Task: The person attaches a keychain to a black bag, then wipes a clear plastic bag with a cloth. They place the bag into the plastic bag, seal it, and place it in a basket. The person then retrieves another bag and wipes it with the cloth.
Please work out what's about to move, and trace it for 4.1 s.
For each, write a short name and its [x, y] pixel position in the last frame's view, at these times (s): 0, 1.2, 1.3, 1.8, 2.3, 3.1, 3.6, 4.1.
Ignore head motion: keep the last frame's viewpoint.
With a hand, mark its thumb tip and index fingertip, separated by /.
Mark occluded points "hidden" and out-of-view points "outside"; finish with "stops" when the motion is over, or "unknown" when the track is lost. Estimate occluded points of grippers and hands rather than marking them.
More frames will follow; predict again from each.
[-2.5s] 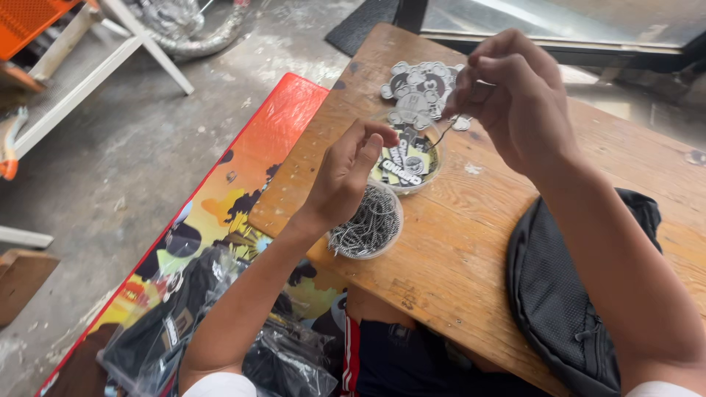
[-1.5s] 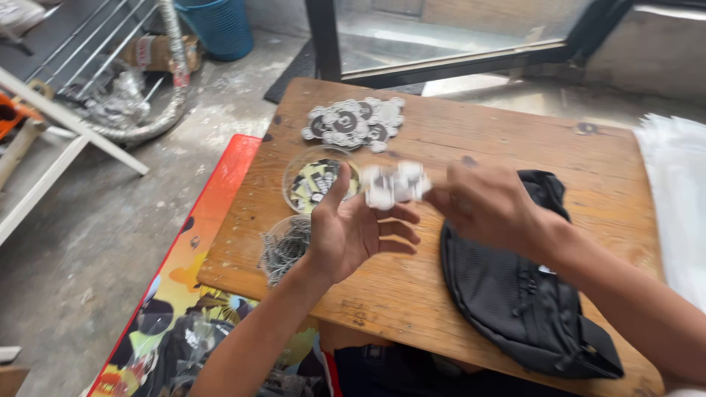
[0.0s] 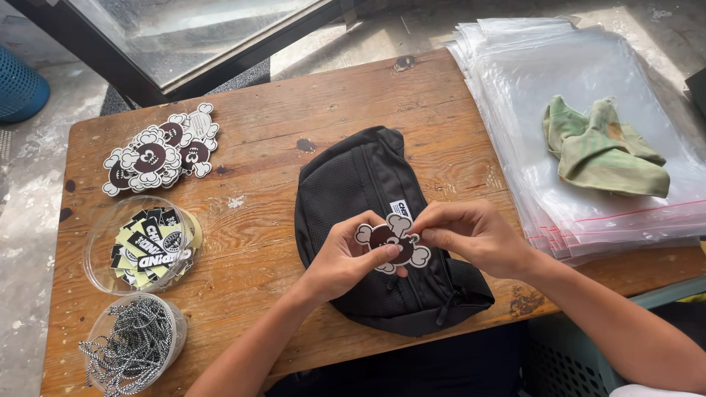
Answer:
skull and crossbones keychain tag: [393, 244] [409, 271] stops
left hand: [408, 250]/[403, 244] [409, 271]/[416, 244] [402, 271]/[405, 240] [437, 278]/[449, 247] [446, 274]/[451, 253] [441, 263]/[444, 265] [441, 262]/[447, 262] [439, 261]/[451, 261]
right hand: [422, 231]/[408, 232] [449, 266]/[446, 266] [444, 268]/[442, 264] [445, 270]/[443, 270] [461, 268]/[456, 266] [450, 307]/[452, 296] [467, 255]/[464, 257] [451, 255]/[455, 261]

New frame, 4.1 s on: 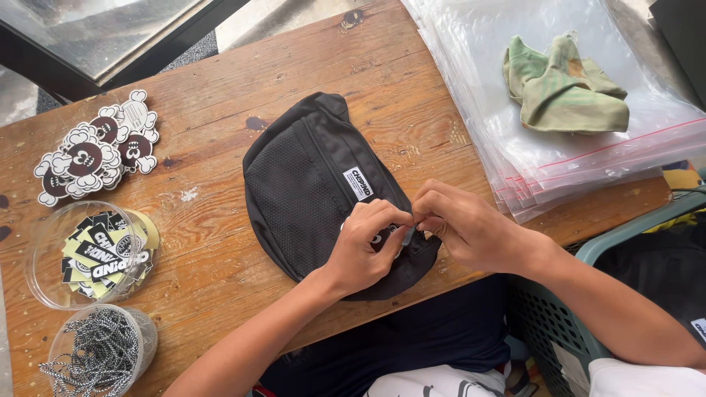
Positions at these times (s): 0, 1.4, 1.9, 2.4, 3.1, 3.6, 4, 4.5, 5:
left hand: [406, 227]/[418, 225] [391, 241]/[423, 217] [391, 219]/[404, 188] [373, 216]/[395, 182] [401, 229]/[403, 223] [407, 230]/[407, 230] [410, 230]/[407, 232] [406, 232]/[406, 233] [403, 232]/[405, 235]
right hand: [416, 220]/[420, 225] [419, 244]/[436, 248] [414, 232]/[421, 232] [390, 229]/[388, 220] [408, 222]/[407, 225] [426, 222]/[414, 201] [420, 226]/[408, 223] [415, 231]/[408, 231] [409, 225]/[406, 236]

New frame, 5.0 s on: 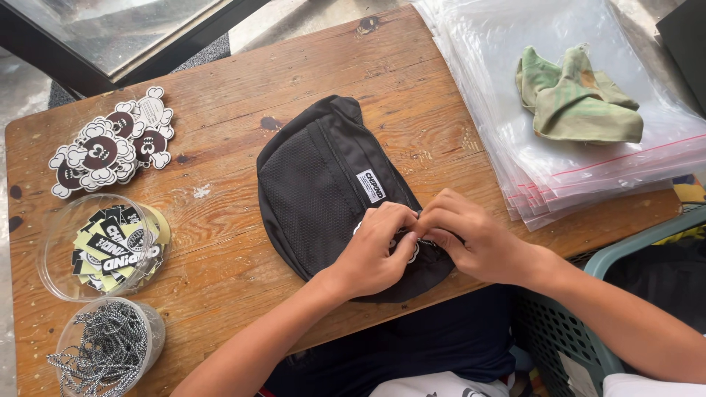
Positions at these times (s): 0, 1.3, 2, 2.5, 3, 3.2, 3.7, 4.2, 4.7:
right hand: [421, 227]/[418, 238] [427, 232]/[429, 238] [433, 235]/[440, 240] [428, 237]/[435, 246] [430, 229]/[432, 242] stops

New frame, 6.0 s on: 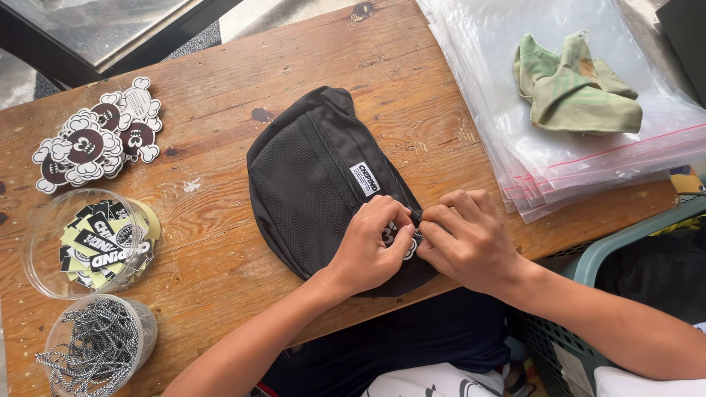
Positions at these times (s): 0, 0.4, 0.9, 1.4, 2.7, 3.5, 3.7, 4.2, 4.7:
black waist bag: [330, 186] [330, 186] [330, 186] [323, 196] outside [638, 344] [638, 344] [638, 344] hidden
skull and crossbones keychain tag: [390, 234] [392, 236] [655, 342] [655, 342] [655, 342] [655, 342] [655, 342] [655, 342] hidden
green cloth: [576, 89] [576, 89] [576, 89] [576, 89] [576, 89] [535, 85] [565, 64] [475, 99] [308, 184]
clear plastic zip bag: hidden hidden hidden hidden hidden [580, 86] [572, 92] [486, 137] [360, 177]
left hand: [409, 225]/[407, 234] [409, 231]/[407, 237] [414, 329]/[411, 304] [328, 316]/[314, 291] [632, 313]/[656, 296] [544, 155]/[538, 148] [541, 125]/[541, 126] [413, 193]/[414, 193] [320, 278]/[320, 255]
right hand: [423, 225]/[422, 232] [432, 228]/[432, 236] [369, 162]/[378, 149] [348, 111]/[358, 96] outside [558, 95]/[555, 88] [589, 70]/[589, 57] [492, 115]/[492, 84] [322, 190]/[312, 168]

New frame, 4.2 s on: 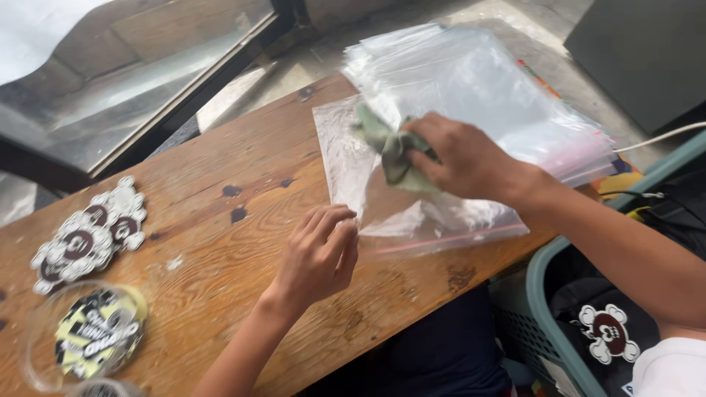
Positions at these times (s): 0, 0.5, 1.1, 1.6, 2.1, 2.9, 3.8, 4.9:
green cloth: [395, 149] [275, 240] [301, 343] [227, 228] [236, 236] [289, 163] [345, 262] [267, 280]
clear plastic zip bag: [410, 176] [316, 228] [308, 221] [300, 232] stops
left hand: [356, 233]/[358, 233] [293, 324]/[290, 302] [240, 253]/[236, 218] [305, 321]/[230, 241] [303, 322]/[230, 240] [301, 328]/[249, 243] [298, 322]/[256, 247] [238, 278]/[241, 234]
right hand: [408, 159]/[403, 136] [285, 244]/[275, 226] [310, 368]/[293, 361] [244, 241]/[229, 239] [272, 260]/[242, 247] [314, 180]/[296, 168] [365, 295]/[337, 275] [294, 300]/[261, 290]

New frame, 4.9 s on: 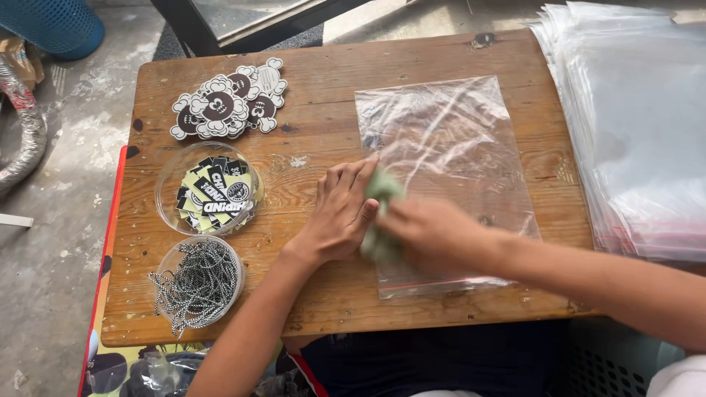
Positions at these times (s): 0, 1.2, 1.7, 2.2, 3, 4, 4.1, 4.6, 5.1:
green cloth: [381, 215] [393, 99] [471, 136] [485, 240] [385, 229] [363, 94] [367, 122] [476, 69] [513, 150]
left hand: [378, 203]/[381, 160] [407, 265]/[391, 180] [407, 265]/[392, 183] [405, 263]/[390, 182] [372, 208]/[382, 160] [406, 265]/[380, 162] [406, 266]/[381, 161] [406, 269]/[399, 181] [401, 271]/[399, 190]
right hand: [403, 245]/[378, 222] [403, 132]/[387, 103] [475, 173]/[464, 142] [490, 273]/[478, 245] [407, 257]/[381, 233] [372, 126]/[357, 101] [384, 163]/[363, 137] [465, 96]/[479, 93] [510, 183]/[509, 160]

